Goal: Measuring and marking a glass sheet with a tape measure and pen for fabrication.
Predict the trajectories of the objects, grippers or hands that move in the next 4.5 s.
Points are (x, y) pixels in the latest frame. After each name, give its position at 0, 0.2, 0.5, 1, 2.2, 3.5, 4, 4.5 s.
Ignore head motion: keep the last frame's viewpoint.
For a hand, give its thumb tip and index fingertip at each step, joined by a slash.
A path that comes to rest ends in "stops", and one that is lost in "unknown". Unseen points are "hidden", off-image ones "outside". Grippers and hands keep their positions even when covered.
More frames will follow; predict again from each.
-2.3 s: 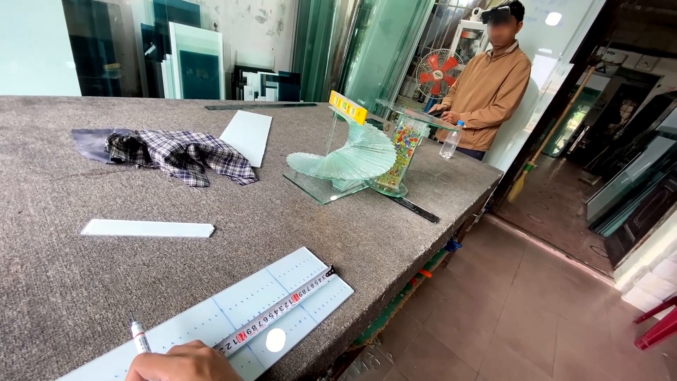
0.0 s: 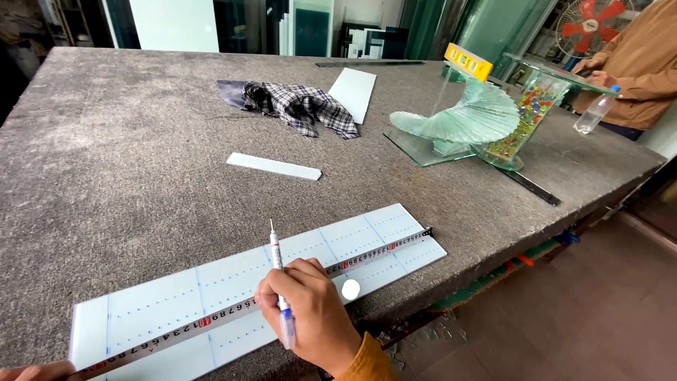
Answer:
white and blue pen: (280, 284) (285, 282) (289, 290) (295, 292) (292, 303) (279, 322) (281, 320) (274, 317)
right hand: (266, 293)/(273, 305) (268, 291)/(275, 301) (272, 300)/(281, 314) (276, 304)/(279, 313) (296, 291)/(276, 306) (247, 323)/(273, 331) (248, 322)/(274, 329) (242, 320)/(267, 329)

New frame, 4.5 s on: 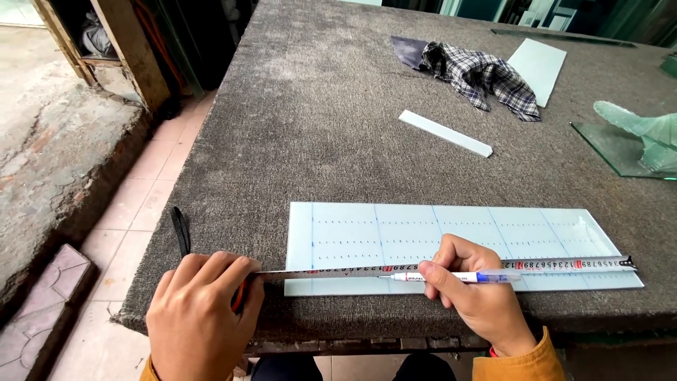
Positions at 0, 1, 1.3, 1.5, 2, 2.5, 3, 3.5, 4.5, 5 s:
black and orange tape measure: (240, 294) (241, 295) (263, 286) (260, 287) (256, 285) (248, 299) stops
white and blue pen: (453, 276) (448, 279) (448, 282) (365, 232) (456, 266) (450, 282) (447, 283) (447, 282) (439, 283) (440, 284)
left hand: (257, 271)/(251, 281) (259, 271)/(254, 277) (255, 289)/(247, 292) (261, 274)/(249, 276) (255, 276)/(247, 286) (263, 277)/(260, 284) stops
right hand: (420, 266)/(442, 284) (417, 268)/(438, 286) (383, 253)/(397, 271) (318, 221)/(327, 230) (436, 255)/(424, 251) (429, 268)/(452, 289) (426, 269)/(448, 291) (425, 269)/(449, 291) (417, 270)/(438, 291) (418, 270)/(439, 291)

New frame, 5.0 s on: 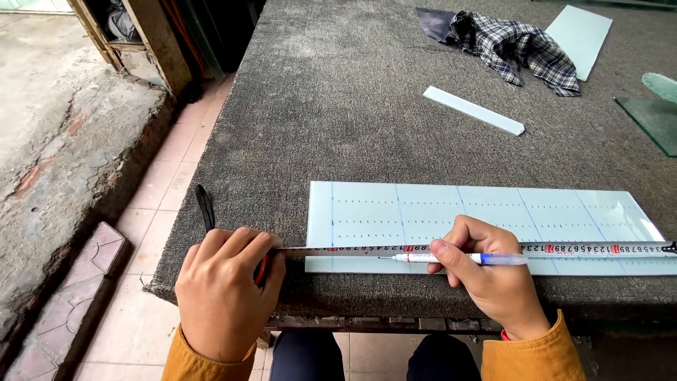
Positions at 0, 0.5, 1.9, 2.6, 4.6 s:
white and blue pen: (457, 258) (448, 257) (440, 257) (439, 257) (447, 261)
right hand: (434, 244)/(456, 266) (424, 243)/(445, 264) (416, 242)/(437, 264) (415, 243)/(436, 265) (409, 248)/(432, 268)

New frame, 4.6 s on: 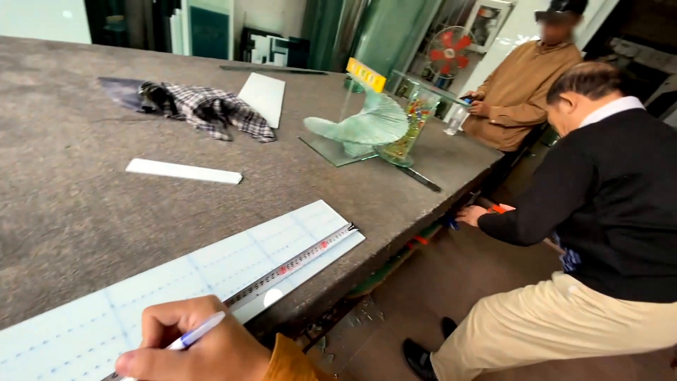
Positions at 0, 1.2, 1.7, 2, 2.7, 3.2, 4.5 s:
white and blue pen: (175, 345) (177, 374) (189, 329) (186, 336) (181, 340) (182, 340) (171, 345)
right hand: (120, 361)/(161, 363) (159, 362)/(186, 367) (161, 326)/(195, 336) (155, 333)/(188, 344) (148, 343)/(180, 349) (149, 342)/(183, 348) (138, 350)/(173, 354)

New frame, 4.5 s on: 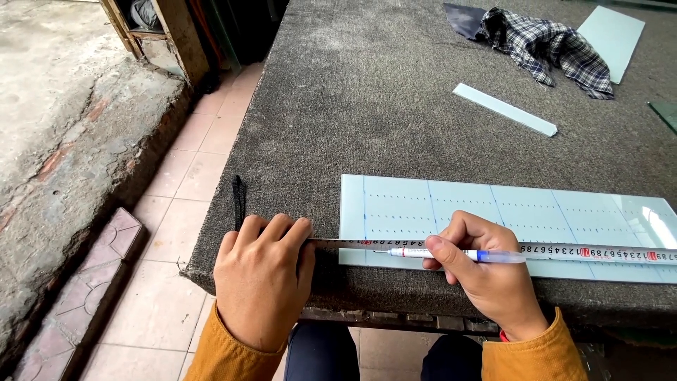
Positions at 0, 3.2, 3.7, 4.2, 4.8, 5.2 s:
black and orange tape measure: (307, 250) (379, 106) stops
white and blue pen: (453, 254) hidden hidden hidden (489, 320) (406, 312)
narrow white glass strip: (505, 109) (331, 175) (342, 204) (409, 197) (389, 225) (356, 232)
left hand: (308, 239)/(301, 246) (348, 148)/(339, 86) (353, 177)/(350, 134) (454, 209)/(477, 201) (375, 279)/(426, 238) (343, 231)/(355, 213)

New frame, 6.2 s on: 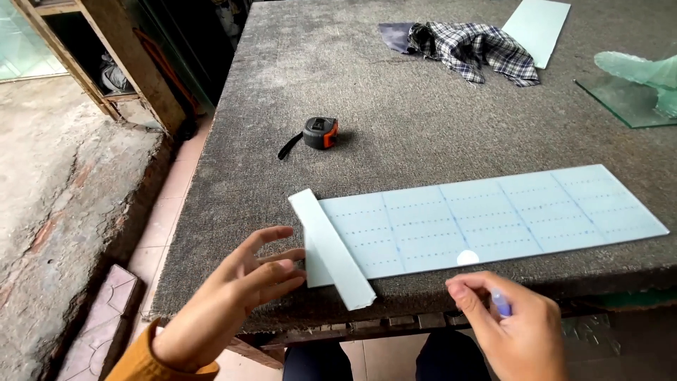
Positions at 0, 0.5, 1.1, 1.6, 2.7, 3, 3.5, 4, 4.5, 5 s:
white and blue pen: (499, 304) (420, 323) (417, 329) hidden hidden hidden hidden (501, 215) (404, 177) (400, 180)
narrow white glass strip: (331, 250) (368, 256) (366, 248) (368, 245) (367, 247) (367, 246) (368, 247) (367, 247) (366, 249) (365, 253)
left hand: (289, 264)/(297, 234) (351, 271)/(342, 227) (372, 285)/(358, 220) (374, 286)/(358, 220) (374, 288)/(359, 222) (374, 288)/(359, 222) (373, 291)/(359, 223) (375, 287)/(358, 222) (371, 292)/(358, 224) (370, 295)/(355, 226)
right hand: (453, 288)/(449, 289) (387, 322)/(394, 289) (378, 311)/(382, 282) (378, 305)/(381, 279) (380, 308)/(380, 282) (381, 307)/(381, 282) (381, 307)/(380, 281) (518, 196)/(478, 216) (385, 176)/(387, 185) (380, 180)/(387, 186)

